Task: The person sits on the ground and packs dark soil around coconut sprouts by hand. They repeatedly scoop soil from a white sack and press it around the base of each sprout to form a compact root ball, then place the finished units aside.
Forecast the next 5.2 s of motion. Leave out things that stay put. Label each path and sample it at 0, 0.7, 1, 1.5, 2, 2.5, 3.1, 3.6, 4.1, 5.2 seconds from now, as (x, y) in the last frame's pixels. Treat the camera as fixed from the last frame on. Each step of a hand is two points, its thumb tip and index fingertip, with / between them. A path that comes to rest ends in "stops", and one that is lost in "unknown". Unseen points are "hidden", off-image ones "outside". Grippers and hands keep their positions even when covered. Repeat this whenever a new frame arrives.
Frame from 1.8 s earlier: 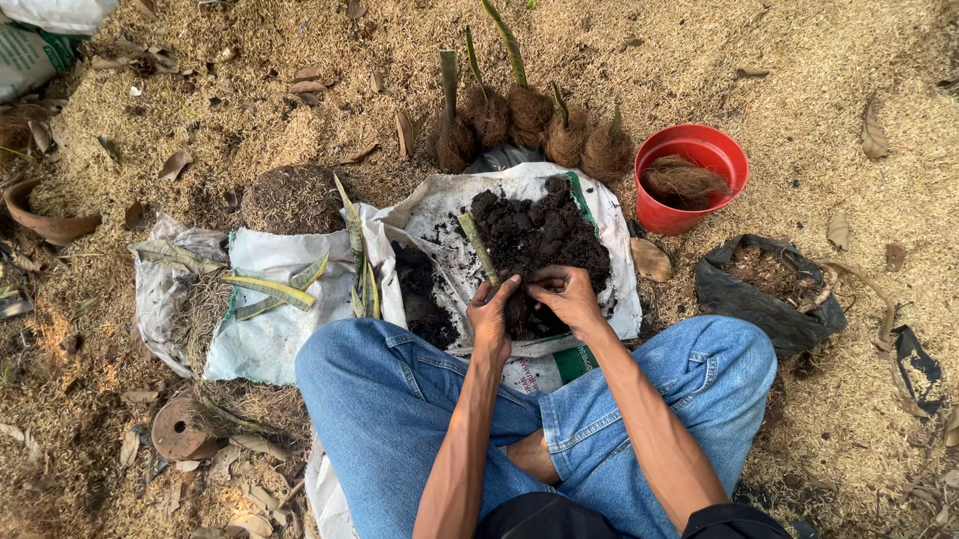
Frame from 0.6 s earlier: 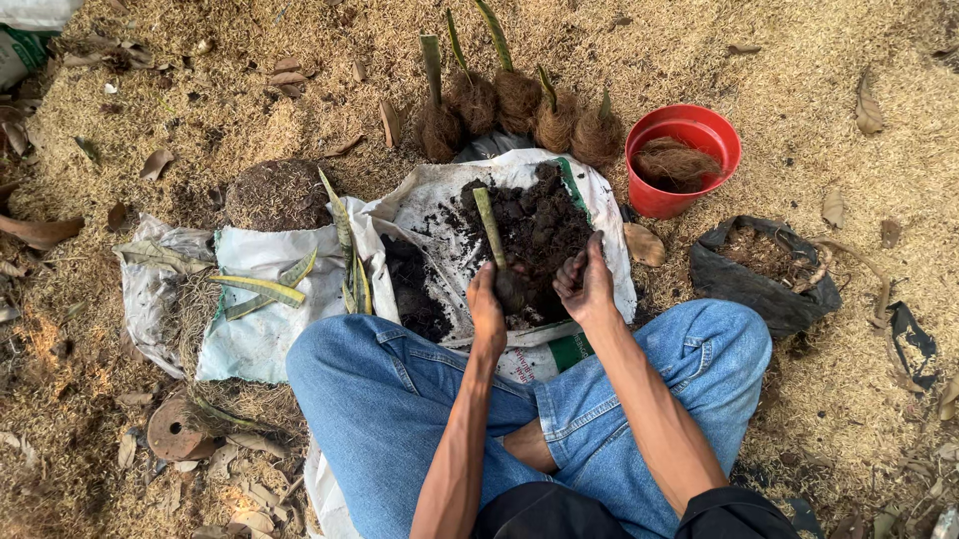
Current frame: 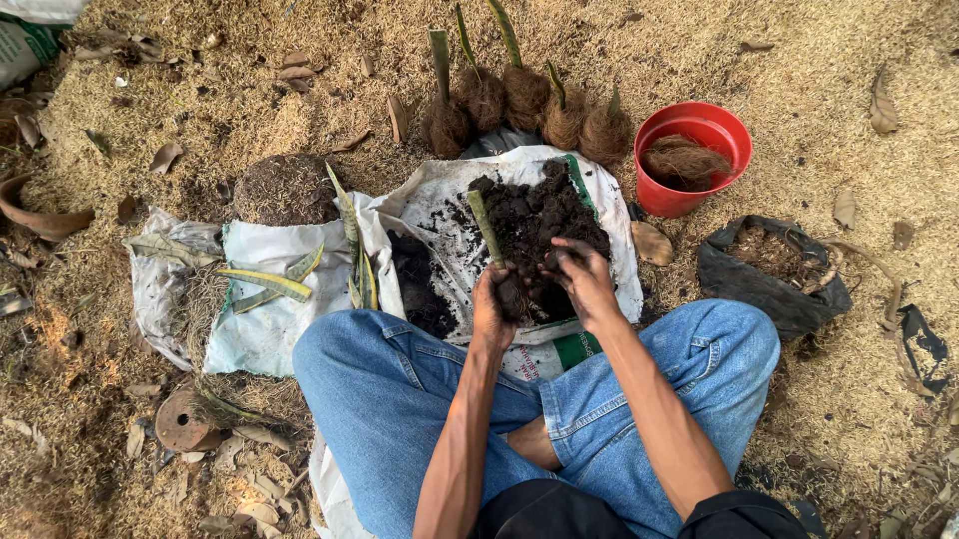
left hand: (501, 268)/(509, 264) (495, 264)/(507, 262) (493, 266)/(507, 266) (509, 262)/(523, 272) (520, 266)/(521, 280) (528, 267)/(526, 273) (531, 270)/(526, 277) (522, 268)/(517, 273) (516, 267)/(511, 266) (528, 267)/(531, 267)
right hand: (560, 255)/(554, 242) (542, 274)/(544, 254) (547, 273)/(543, 258) (536, 281)/(534, 267) (533, 281)/(534, 266) (537, 276)/(536, 267) (534, 281)/(538, 268) (532, 282)/(532, 269) (532, 282)/(532, 274) (533, 290)/(543, 281)

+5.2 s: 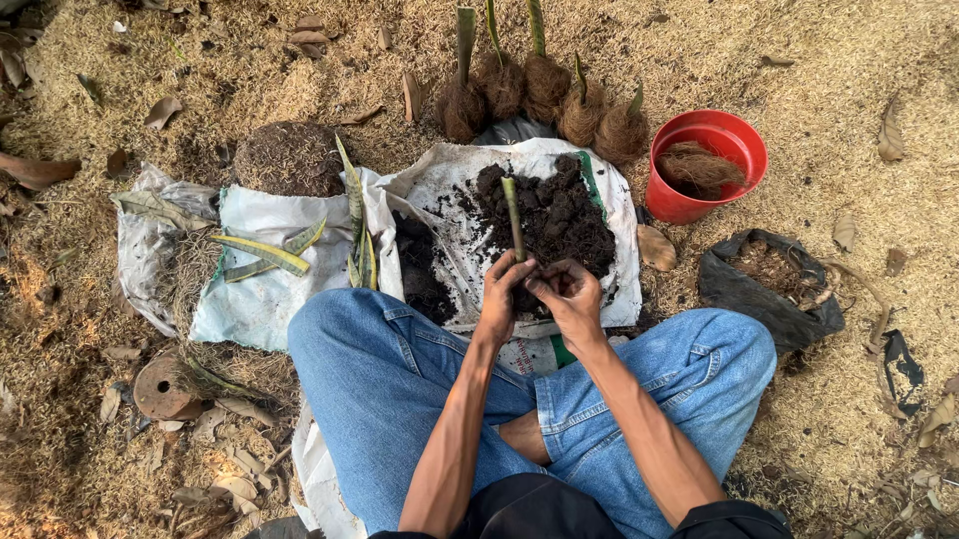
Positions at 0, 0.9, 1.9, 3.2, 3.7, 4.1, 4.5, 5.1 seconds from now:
left hand: (529, 262)/(532, 262) (485, 252)/(512, 254) (511, 256)/(527, 255) (530, 257)/(552, 265) (511, 251)/(514, 268) (521, 255)/(534, 251) (521, 254)/(546, 255) (497, 250)/(512, 264)
right hand: (531, 285)/(542, 277) (529, 284)/(537, 270) (535, 288)/(534, 279) (550, 284)/(543, 256) (529, 285)/(517, 281) (540, 284)/(528, 270) (546, 282)/(533, 268) (516, 304)/(523, 269)

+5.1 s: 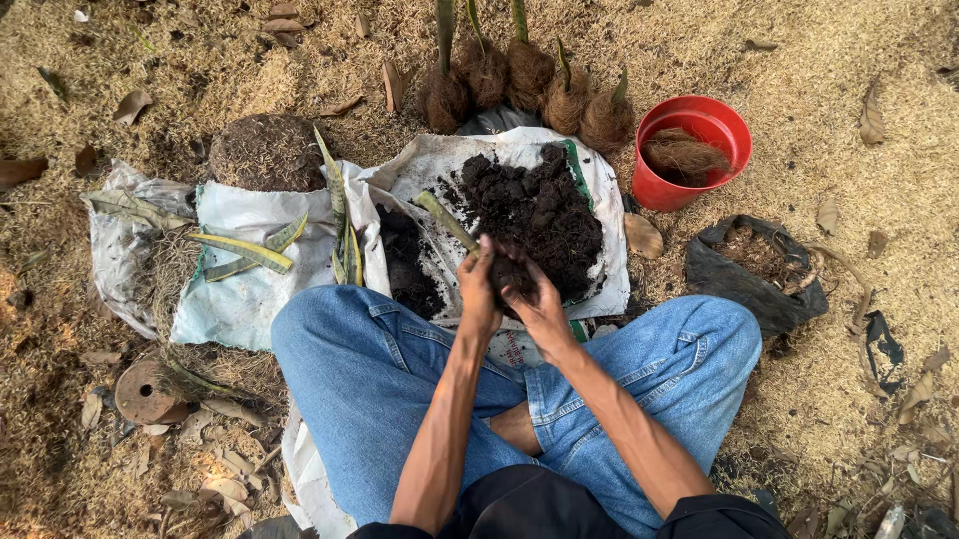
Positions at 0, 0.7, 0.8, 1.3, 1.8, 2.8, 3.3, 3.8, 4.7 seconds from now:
left hand: (485, 241)/(500, 254) (506, 248)/(513, 250) (505, 252)/(509, 246) (506, 246)/(507, 251) (491, 253)/(493, 236) (512, 246)/(528, 255) (504, 241)/(516, 251) (517, 243)/(509, 255) (490, 238)/(506, 245)
right hand: (506, 295)/(512, 259) (521, 277)/(513, 277) (524, 283)/(518, 279) (516, 288)/(517, 276) (518, 285)/(517, 278) (532, 275)/(522, 276) (524, 275)/(520, 270) stops

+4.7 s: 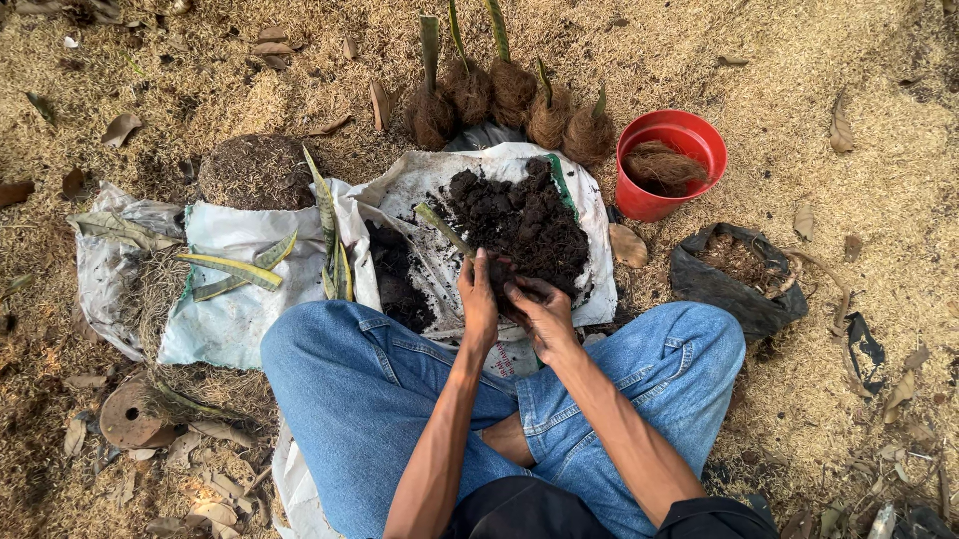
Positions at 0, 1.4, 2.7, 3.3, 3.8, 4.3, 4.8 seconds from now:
green leaf cutting with dark soil ball: (494, 274) (489, 278) (520, 300) (532, 304) (541, 311) (531, 319) (531, 309)
left hand: (479, 251)/(496, 259) (488, 254)/(489, 258) (521, 284)/(537, 282) (535, 276)/(547, 287) (540, 290)/(566, 292) (538, 299)/(542, 307) (540, 295)/(547, 297)
right hand: (511, 291)/(513, 284) (492, 305)/(506, 290) (560, 272)/(545, 274) (588, 284)/(569, 271) (587, 292)/(561, 285) (578, 297)/(547, 292) (572, 300)/(569, 284)

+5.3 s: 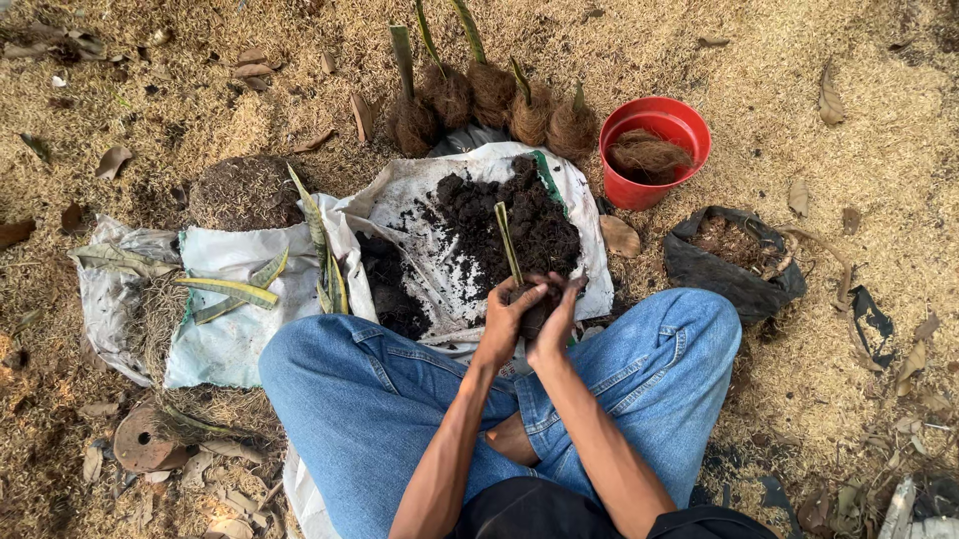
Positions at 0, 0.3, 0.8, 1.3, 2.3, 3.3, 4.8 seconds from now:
left hand: (542, 289)/(542, 285) (536, 282)/(545, 294) (551, 292)/(555, 298) (540, 296)/(542, 298) (516, 288)/(529, 292) (522, 277)/(545, 278) (530, 275)/(541, 268)
right hand: (586, 283)/(554, 275) (578, 293)/(562, 276) (596, 285)/(576, 272) (584, 288)/(557, 274) (551, 296)/(552, 279) (550, 281)/(561, 271) (553, 284)/(537, 287)

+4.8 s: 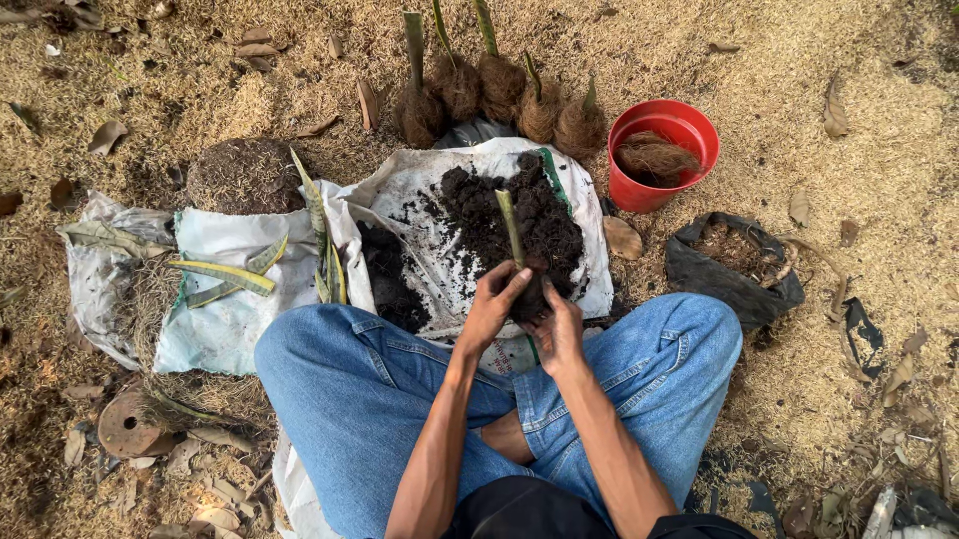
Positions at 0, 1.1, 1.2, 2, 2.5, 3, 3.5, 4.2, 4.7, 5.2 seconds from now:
green leaf cutting with dark soil ball: (526, 284) (492, 275) (491, 276) (477, 277) (481, 276) (493, 268) (485, 275) (489, 279) (490, 283) (498, 287)
left hand: (528, 273)/(539, 266) (478, 256)/(493, 258) (479, 259)/(494, 261) (453, 259)/(474, 260) (466, 258)/(481, 258) (471, 251)/(497, 246) (475, 254)/(489, 257) (483, 259)/(492, 260) (484, 265)/(496, 265) (497, 270)/(510, 270)
right hand: (550, 283)/(533, 285) (513, 302)/(519, 288) (513, 301)/(518, 290) (498, 304)/(509, 279) (503, 297)/(511, 280) (522, 291)/(523, 275) (502, 301)/(507, 284) (514, 301)/(512, 285) (513, 302)/(519, 281) (527, 289)/(521, 291)

